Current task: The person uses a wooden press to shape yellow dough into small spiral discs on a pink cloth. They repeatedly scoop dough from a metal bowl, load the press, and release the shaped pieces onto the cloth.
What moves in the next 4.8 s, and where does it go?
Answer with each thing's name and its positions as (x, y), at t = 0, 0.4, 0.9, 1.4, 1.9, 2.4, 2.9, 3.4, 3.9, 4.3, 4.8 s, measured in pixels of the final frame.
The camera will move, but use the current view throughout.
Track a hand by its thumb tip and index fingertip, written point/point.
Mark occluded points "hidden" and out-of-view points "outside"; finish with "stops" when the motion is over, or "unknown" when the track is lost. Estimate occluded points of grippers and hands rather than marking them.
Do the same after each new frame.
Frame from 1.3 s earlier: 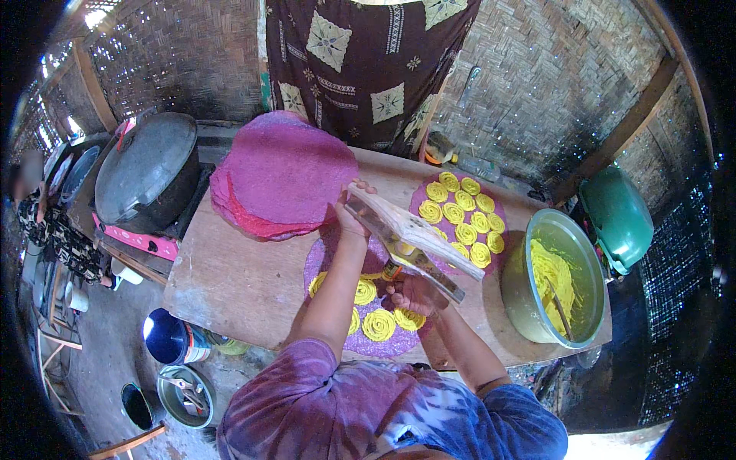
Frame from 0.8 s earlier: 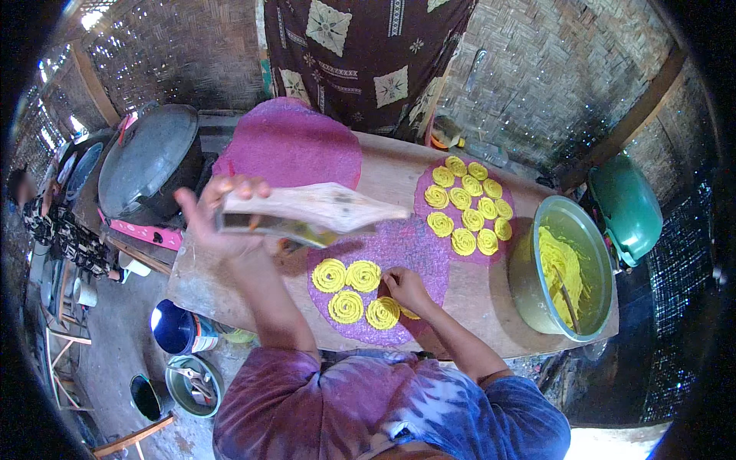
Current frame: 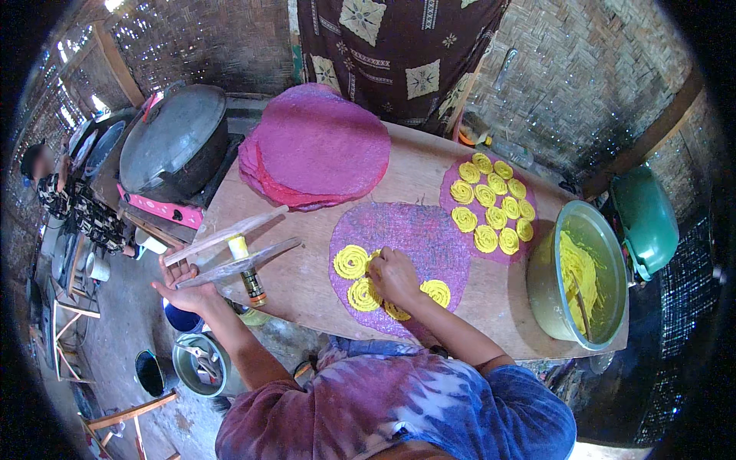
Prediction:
wooden dough press: (238, 253) (240, 257) (245, 255) (441, 230) (441, 230) (451, 226) (463, 230) (461, 225) (452, 222) (467, 243) (482, 238)
left hand: (150, 286)/(161, 253) (165, 294)/(170, 267) (158, 276)/(170, 253) (369, 116)/(414, 132) (382, 163)/(401, 168) (381, 155)/(406, 160) (403, 160)/(412, 165) (389, 153)/(395, 154) (385, 133)/(403, 145) (414, 174)/(430, 185) (420, 166)/(436, 177)
right hand: (373, 273)/(377, 268) (381, 273)/(382, 267) (425, 250)/(424, 242) (484, 265)/(452, 278) (467, 245)/(457, 267) (476, 246)/(472, 269) (501, 238)/(474, 259) (452, 243)/(445, 244) (488, 228)/(456, 244) (496, 247)/(483, 276) (506, 246)/(499, 274)

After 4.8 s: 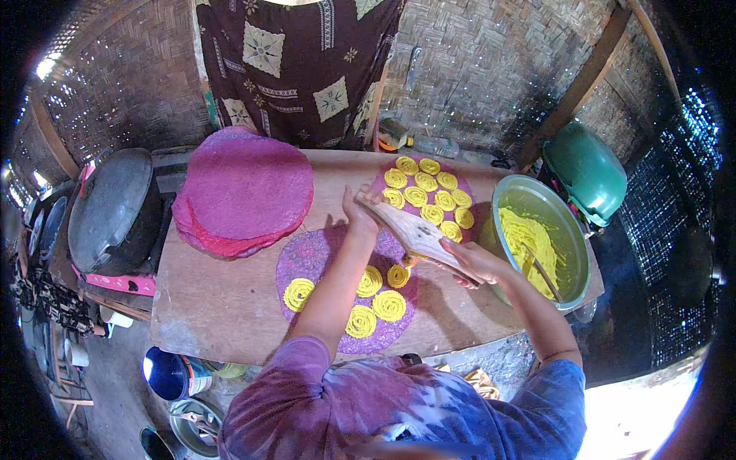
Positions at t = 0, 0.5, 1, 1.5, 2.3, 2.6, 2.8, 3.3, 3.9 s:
wooden dough press: (421, 239) (433, 240) (431, 231) (281, 211) (206, 289) (199, 280) (207, 293) (214, 298) (214, 298)
left hand: (344, 186)/(361, 193) (368, 180)/(378, 190) (360, 177)/(365, 186) (163, 197)/(194, 201) (145, 341)/(153, 319) (147, 316)/(148, 306) (141, 311)/(136, 296) (365, 403)/(371, 399) (394, 405)/(398, 398)
right hand: (443, 242)/(445, 269) (467, 243)/(459, 271) (439, 246)/(427, 248) (394, 250)/(398, 252) (440, 317)/(448, 304) (450, 336)/(456, 330) (450, 365)/(448, 363) (428, 413)/(421, 406) (461, 401)/(455, 397)

